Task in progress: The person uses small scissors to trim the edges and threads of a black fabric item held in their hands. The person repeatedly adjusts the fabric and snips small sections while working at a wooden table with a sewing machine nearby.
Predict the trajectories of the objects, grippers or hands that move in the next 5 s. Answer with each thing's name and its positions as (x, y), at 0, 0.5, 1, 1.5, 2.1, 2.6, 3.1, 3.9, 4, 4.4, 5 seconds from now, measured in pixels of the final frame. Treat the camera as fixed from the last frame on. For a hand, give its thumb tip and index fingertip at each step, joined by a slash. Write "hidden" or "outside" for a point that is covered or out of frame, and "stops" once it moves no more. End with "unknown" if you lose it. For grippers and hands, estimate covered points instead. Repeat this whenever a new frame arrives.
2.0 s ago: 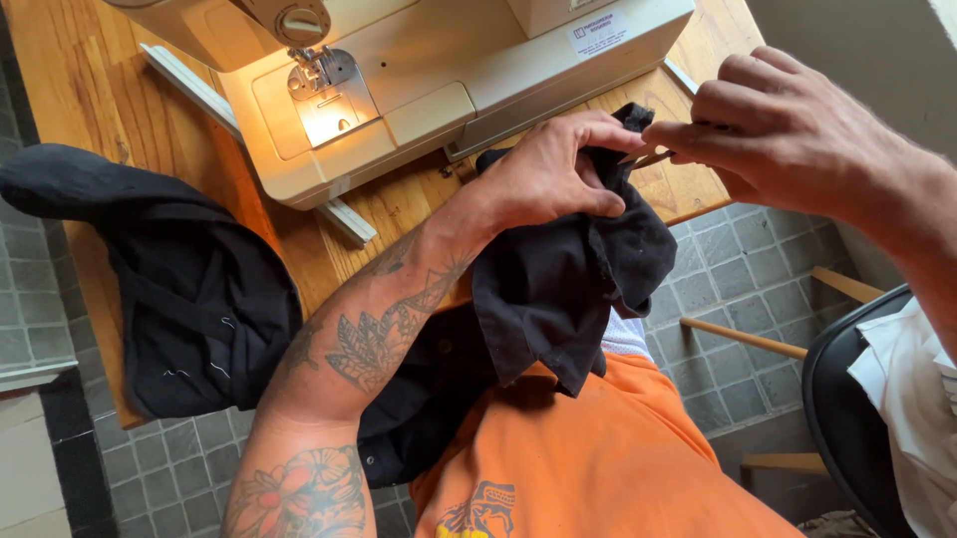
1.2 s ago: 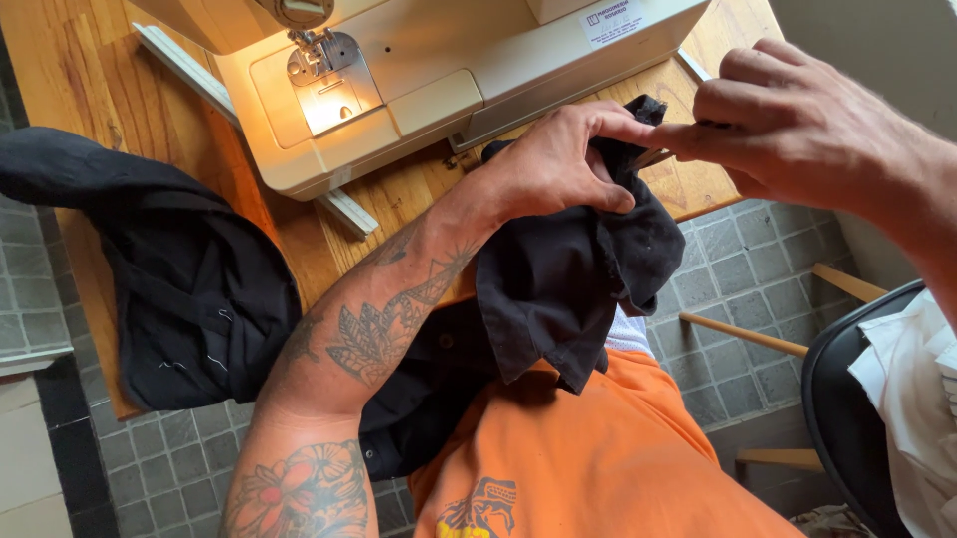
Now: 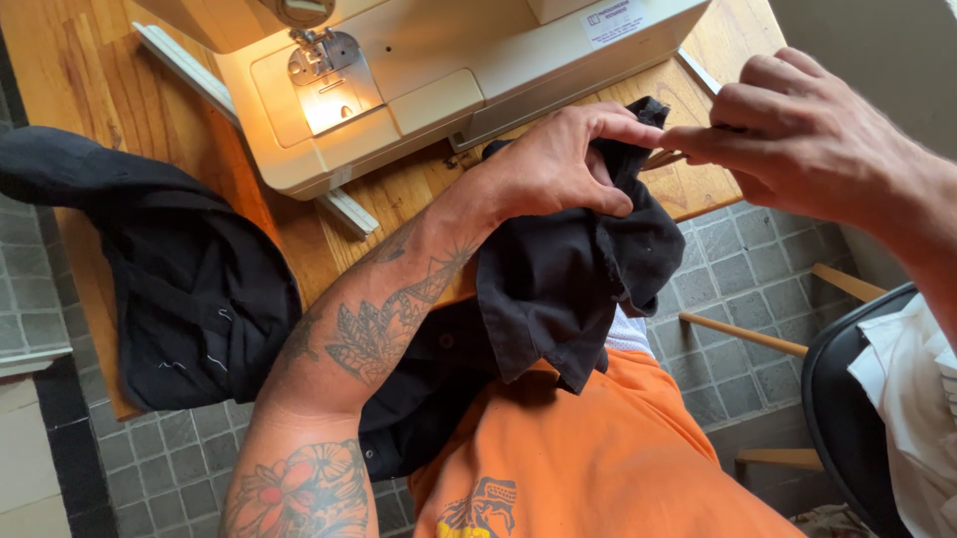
small blue-handled thread snips: (668, 155) (659, 160) (656, 162) (655, 164) (709, 143) (703, 214) (676, 200) (672, 197) (672, 199) (665, 201) (673, 203)
left hand: (628, 210)/(666, 141) (628, 213)/(671, 145) (628, 214)/(670, 149) (627, 215)/(674, 149) (625, 217)/(667, 146) (629, 234)/(669, 165) stops
right hand: (724, 130)/(657, 134) (704, 130)/(634, 135) (703, 143)/(631, 135) (709, 141)/(636, 135) (723, 150)/(702, 139) (674, 231)/(683, 181) (675, 208)/(664, 173) stops

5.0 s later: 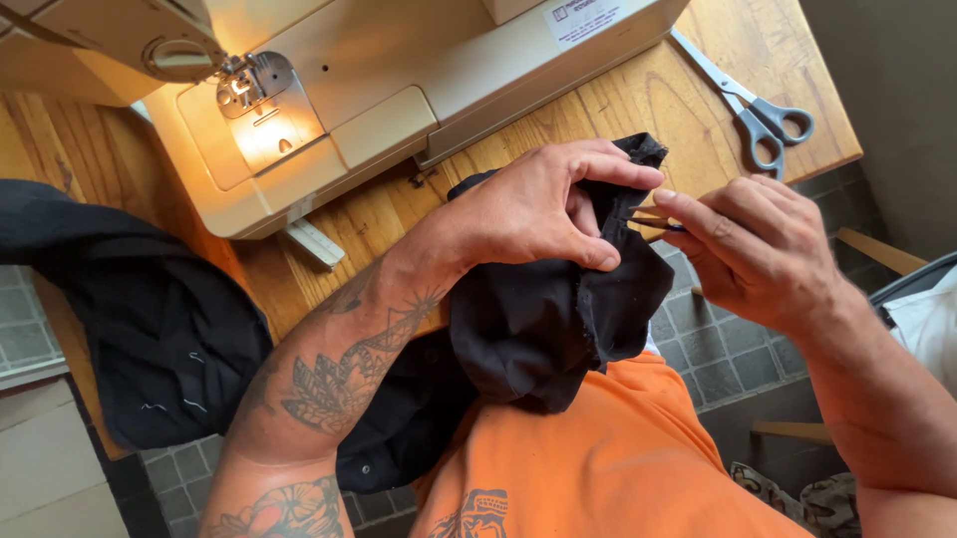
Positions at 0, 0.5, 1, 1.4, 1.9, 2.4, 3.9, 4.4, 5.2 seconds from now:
small blue-handled thread snips: (665, 223) (652, 228) (661, 230) (654, 225) (664, 227) (662, 228) (720, 181) (694, 175) (681, 213)
left hand: (618, 265)/(664, 185) (615, 267)/(662, 187) (613, 269)/(663, 184) (614, 271)/(663, 184) (613, 272)/(662, 182) (615, 272)/(664, 183) (614, 263)/(658, 172) (615, 211)/(636, 143) (572, 173)/(583, 175)
right hand: (672, 231)/(657, 196) (660, 228)/(643, 204) (667, 233)/(654, 202) (660, 230)/(645, 204) (669, 233)/(656, 204) (668, 228)/(653, 202) (665, 175)/(686, 126) (634, 166)/(635, 166) (673, 221)/(687, 188)

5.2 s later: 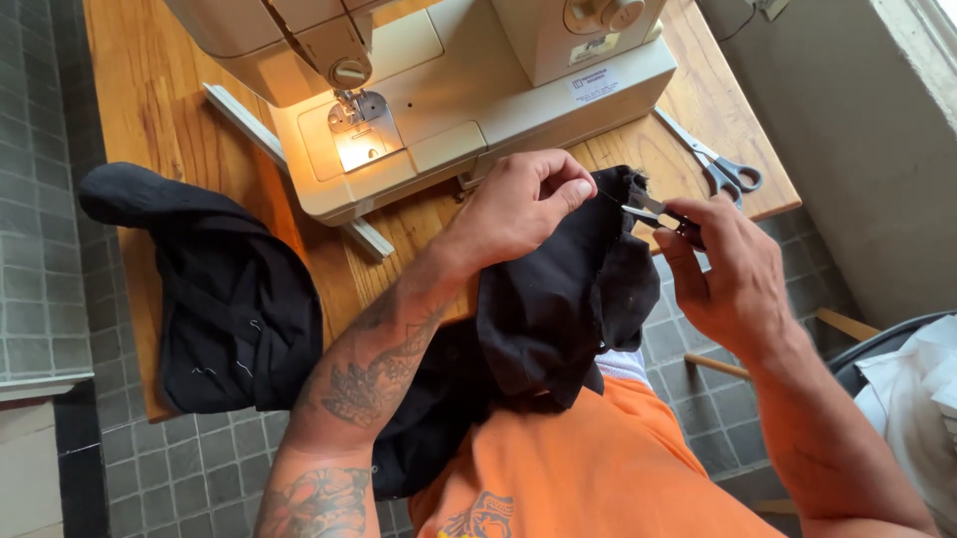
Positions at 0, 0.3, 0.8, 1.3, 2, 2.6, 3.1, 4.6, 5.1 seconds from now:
black fabric garment: (556, 302) (555, 308) (549, 312) (552, 319) (550, 301) (541, 314) (545, 338) (532, 298) (528, 295)
small blue-handled thread snips: (667, 220) (647, 215) (653, 219) (665, 222) (698, 244) (688, 276) (737, 178) (681, 197) (591, 274)
left hand: (584, 184)/(592, 188) (614, 192)/(614, 200) (603, 197)/(612, 204) (604, 200)/(613, 200) (530, 188)/(519, 195) (642, 253)/(644, 230) (622, 221)/(626, 226) (518, 246)/(518, 255) (513, 227)/(520, 240)
right hand: (662, 226)/(671, 201) (644, 225)/(653, 201) (653, 227)/(656, 209) (657, 235)/(677, 209) (649, 258)/(697, 225) (675, 276)/(679, 271) (765, 157)/(747, 154) (689, 210)/(652, 203) (600, 287)/(582, 269)

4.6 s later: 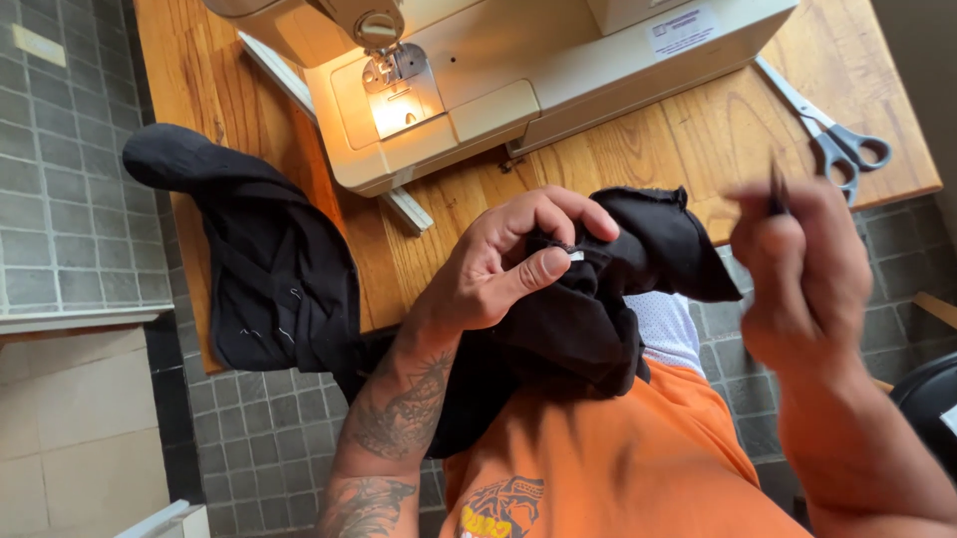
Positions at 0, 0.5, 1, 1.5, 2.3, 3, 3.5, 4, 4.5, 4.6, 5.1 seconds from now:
small blue-handled thread snips: (778, 194) (650, 274) (636, 266) (634, 269) (635, 257) (643, 261) (645, 257) (653, 248) (650, 256) (648, 255) (657, 242)
left hand: (564, 254)/(564, 260) (561, 226)/(568, 238) (560, 237)/(547, 249) (562, 240)/(554, 252) (595, 261)/(559, 234) (605, 264)/(552, 243) (606, 260)/(574, 224) (615, 252)/(592, 267) (611, 255)/(590, 271) (614, 260)/(592, 273) (623, 270)/(602, 279)
right hand: (786, 214)/(736, 198) (659, 291)/(639, 266) (632, 289)/(639, 252) (635, 289)/(641, 255) (626, 272)/(641, 251) (641, 281)/(649, 248) (646, 280)/(644, 253) (650, 262)/(649, 247) (649, 275)/(648, 244) (649, 272)/(646, 242) (658, 261)/(653, 241)

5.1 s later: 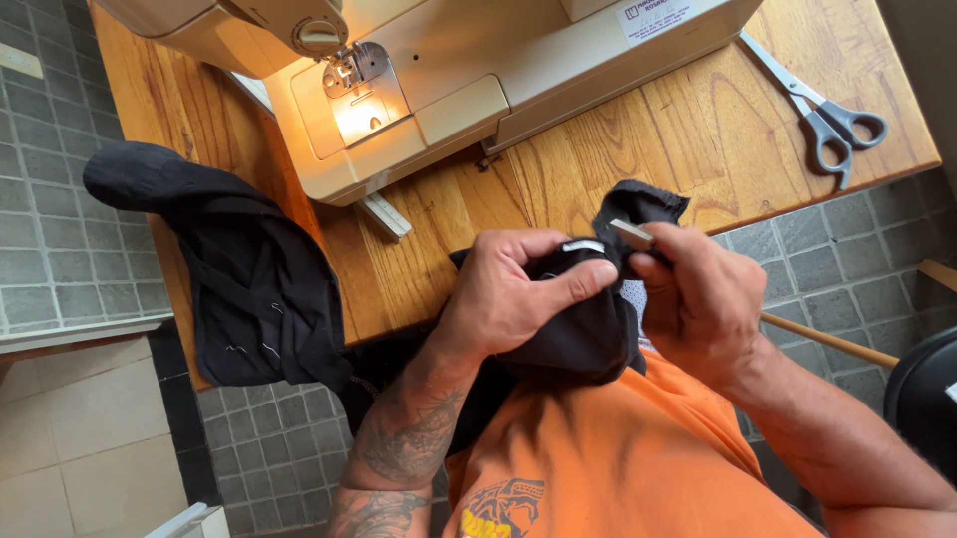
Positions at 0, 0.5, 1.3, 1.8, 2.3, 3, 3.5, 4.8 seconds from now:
small blue-handled thread snips: (640, 238) (647, 255) (630, 249) (646, 262) (645, 259) (647, 261) (644, 257) (743, 209)
left hand: (607, 269)/(586, 278) (604, 265)/(577, 281) (606, 268)/(583, 278) (599, 264)/(594, 260) (600, 262)/(592, 266) (598, 261)/(594, 262) (602, 264)/(595, 265) (591, 243)/(590, 236)
right hand: (642, 258)/(637, 236) (648, 276)/(654, 241) (632, 266)/(631, 242) (653, 278)/(651, 251) (651, 279)/(654, 245) (655, 279)/(655, 248) (649, 277)/(650, 246) (684, 207)/(691, 223)

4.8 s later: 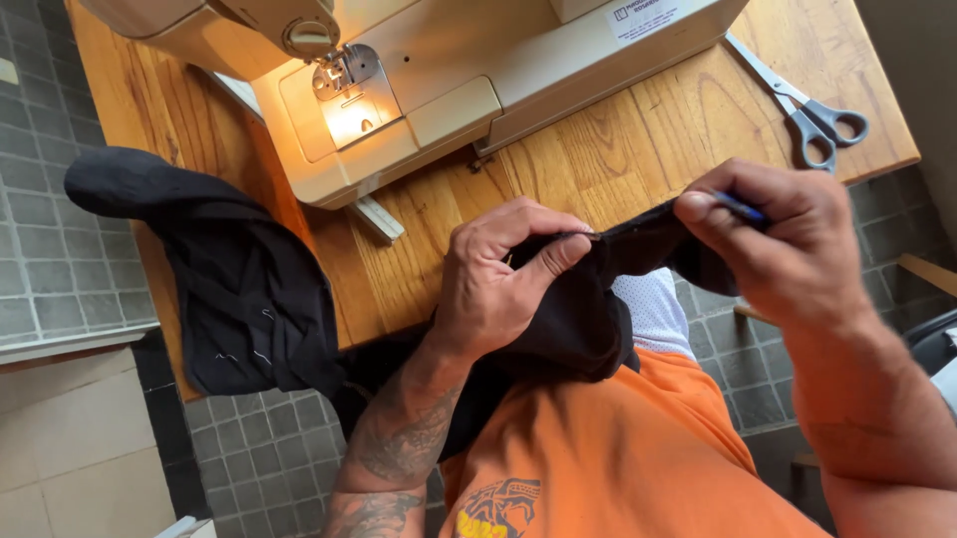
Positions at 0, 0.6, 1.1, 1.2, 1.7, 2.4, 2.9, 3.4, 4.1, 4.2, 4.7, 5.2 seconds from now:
black fabric garment: (576, 314) (576, 298) (585, 300) (584, 305) (589, 348) (636, 321) (613, 266) (622, 266) (620, 268) stops
small blue-handled thread snips: (736, 206) (668, 155) (724, 176) (739, 190) (734, 91) (643, 60) (701, 203) (693, 217) (670, 216) (702, 210) (686, 229) (685, 226)
left hand: (588, 243)/(586, 236) (569, 224)/(568, 227) (582, 253)/(535, 258) (575, 261)/(522, 276) (604, 301)/(577, 316) (694, 231)/(684, 190) (612, 219)/(609, 202) (633, 219)/(605, 210) (632, 218)/(601, 217) (630, 221)/(598, 222) (638, 219)/(605, 218) (641, 222)/(610, 218)
right hand: (678, 205)/(685, 221) (626, 164)/(642, 167) (663, 146)/(683, 154) (671, 155)/(694, 163) (662, 93)/(660, 102) (570, 51)/(594, 58) (699, 222)/(699, 171) (696, 234)/(694, 186) (683, 232)/(677, 200) (706, 220)/(701, 190) (690, 246)/(696, 197) (691, 245)/(696, 195)

